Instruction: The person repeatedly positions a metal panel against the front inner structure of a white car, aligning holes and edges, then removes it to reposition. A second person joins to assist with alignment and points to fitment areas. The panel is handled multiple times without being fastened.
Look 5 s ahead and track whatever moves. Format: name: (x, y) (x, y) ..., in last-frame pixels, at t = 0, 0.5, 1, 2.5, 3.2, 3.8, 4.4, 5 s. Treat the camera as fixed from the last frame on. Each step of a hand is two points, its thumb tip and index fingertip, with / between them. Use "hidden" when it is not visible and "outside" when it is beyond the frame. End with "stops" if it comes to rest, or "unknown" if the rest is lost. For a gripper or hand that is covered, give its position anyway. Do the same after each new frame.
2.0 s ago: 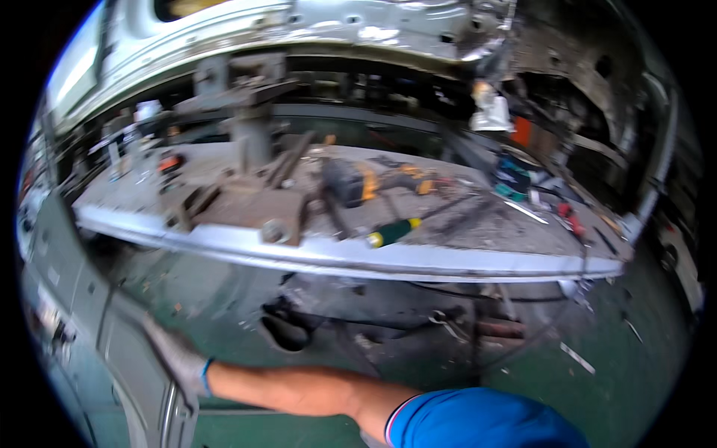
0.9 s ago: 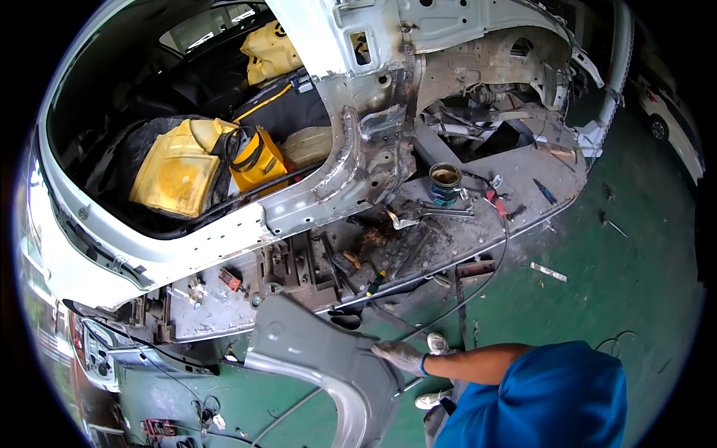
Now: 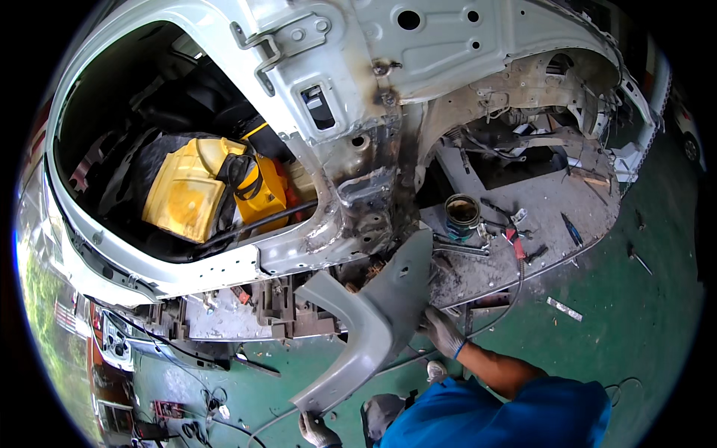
gray L-shaped metal panel: (379, 325) (409, 298) (370, 235) (351, 211) (334, 203) (325, 202) stops
left hand: (308, 414)/(309, 409) (297, 367)/(296, 362) (271, 302)/(272, 296) (260, 265)/(264, 268) (252, 263)/(256, 266) (252, 259)/(255, 261) stops
right hand: (427, 307)/(415, 304) (449, 299)/(440, 288) (413, 246)/(413, 238) (386, 219)/(411, 209) (361, 226)/(414, 214) (358, 223)/(410, 213) (357, 224)/(410, 214) (343, 225)/(409, 207)

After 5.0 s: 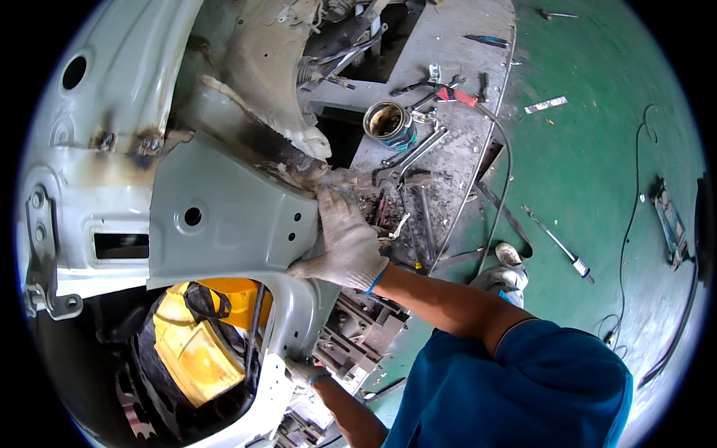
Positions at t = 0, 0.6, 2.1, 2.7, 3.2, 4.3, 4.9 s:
gray L-shaped metal panel: (269, 260) (296, 228) (281, 253) (288, 256) (287, 252) (280, 256) (278, 257)
left hand: (282, 354)/(286, 349) (300, 354)/(303, 357) (238, 225)/(184, 274) (215, 228)/(173, 257) (187, 244)/(160, 251) (178, 255)/(162, 260) (195, 249)/(163, 256)
right hand: (297, 270)/(329, 183) (304, 260)/(318, 178) (310, 257)/(331, 179) (321, 240)/(345, 195) (315, 248)/(340, 204) (307, 246)/(336, 194) (321, 248)/(349, 174)

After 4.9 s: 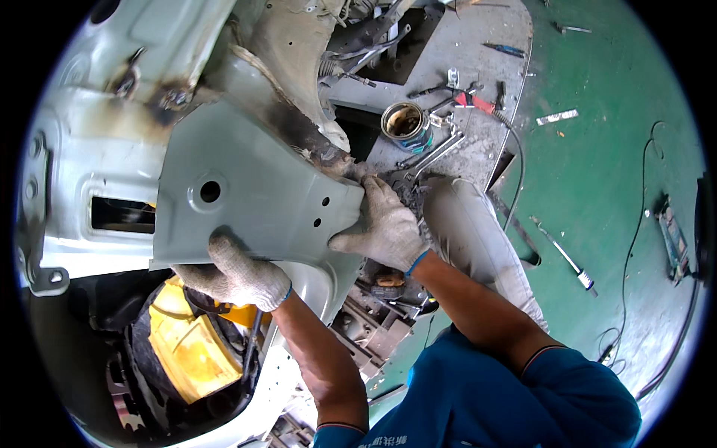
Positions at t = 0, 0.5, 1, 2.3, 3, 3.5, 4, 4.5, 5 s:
gray L-shaped metal panel: (297, 249) (292, 254) (301, 251) (308, 215) (318, 223) (325, 251) (317, 265) (319, 275) (300, 256)
left hand: (207, 231)/(168, 239) (223, 235)/(178, 239) (263, 219)/(193, 236) (238, 238)/(201, 252) (218, 263)/(202, 256) (229, 283)/(211, 274) (223, 283)/(212, 280) (216, 279)/(209, 276) (209, 271)/(204, 271)
right hand: (340, 243)/(373, 169) (330, 246)/(336, 153) (332, 241)/(330, 153) (355, 219)/(359, 152) (373, 205)/(376, 140) (383, 225)/(369, 162) (380, 233)/(358, 164) (376, 238)/(358, 159) (351, 243)/(337, 164)

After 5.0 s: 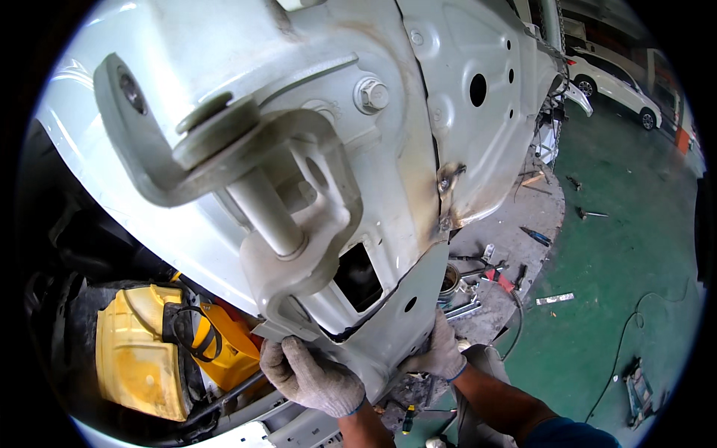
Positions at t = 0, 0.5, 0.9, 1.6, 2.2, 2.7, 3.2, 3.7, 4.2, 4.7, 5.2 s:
left hand: (286, 343)/(277, 338) (292, 363)/(283, 356) (288, 355)/(278, 349) (296, 364)/(287, 357) (293, 360)/(287, 354) (288, 334)/(281, 335) (287, 328)/(280, 330) (294, 332)/(288, 333) (297, 335)/(289, 337) (300, 330)/(287, 331) (304, 341)/(289, 337)

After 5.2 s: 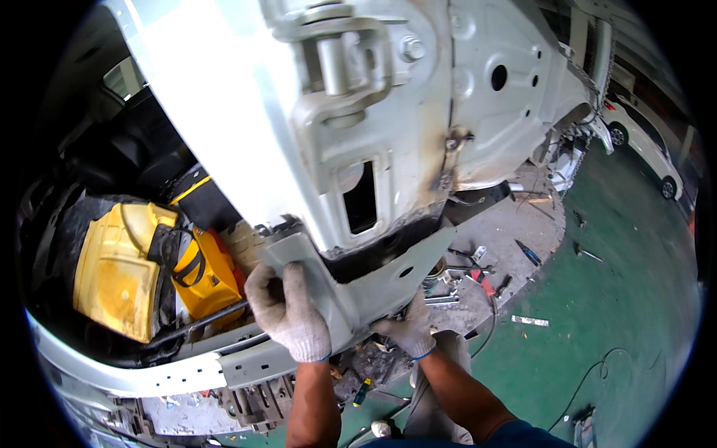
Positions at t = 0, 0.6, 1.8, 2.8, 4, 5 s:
gray L-shaped metal panel: (347, 318) (337, 326) (342, 318) (343, 315) (333, 308) (308, 305)
left hand: (289, 269)/(275, 263) (279, 265)/(261, 257) (287, 255)/(265, 252) (285, 252)/(261, 245) (274, 242)/(243, 234) (239, 216)/(230, 199)
right hand: (371, 324)/(400, 275) (363, 326)/(398, 270) (369, 321)/(401, 265) (370, 319)/(402, 264) (363, 317)/(400, 260) (356, 312)/(410, 267)

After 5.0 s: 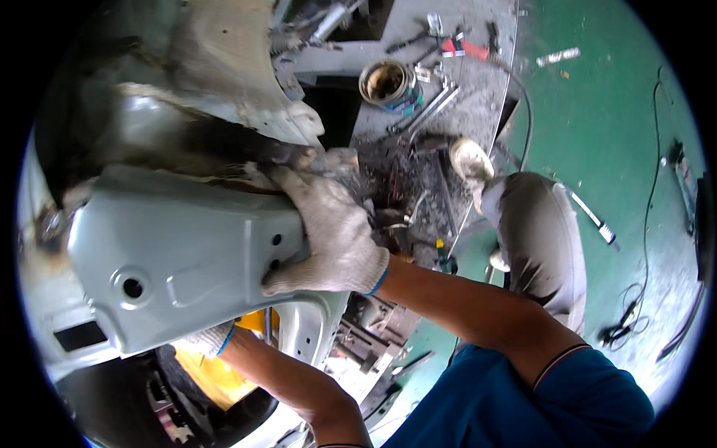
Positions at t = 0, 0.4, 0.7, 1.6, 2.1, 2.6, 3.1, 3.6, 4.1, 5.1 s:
gray L-shaped metal panel: (255, 297) (215, 306) (232, 310) (264, 292) (269, 297) (268, 279) (250, 266) (236, 240) (233, 228) (225, 228)
left hand: (165, 289)/(154, 286) (149, 288)/(134, 286) (158, 282)/(142, 280) (167, 287)/(167, 271) (169, 283)/(172, 269) (186, 285)/(183, 276) (173, 292)/(175, 280) (175, 289)/(175, 282) (173, 291)/(169, 286) (167, 299)/(172, 286)
right hand: (279, 277)/(278, 168) (266, 276)/(280, 172) (264, 279)/(268, 167) (293, 262)/(261, 181) (290, 262)/(262, 184) (285, 266)/(274, 171) (290, 255)/(274, 171) (288, 278)/(264, 179) (290, 274)/(274, 178) (288, 273)/(274, 179)

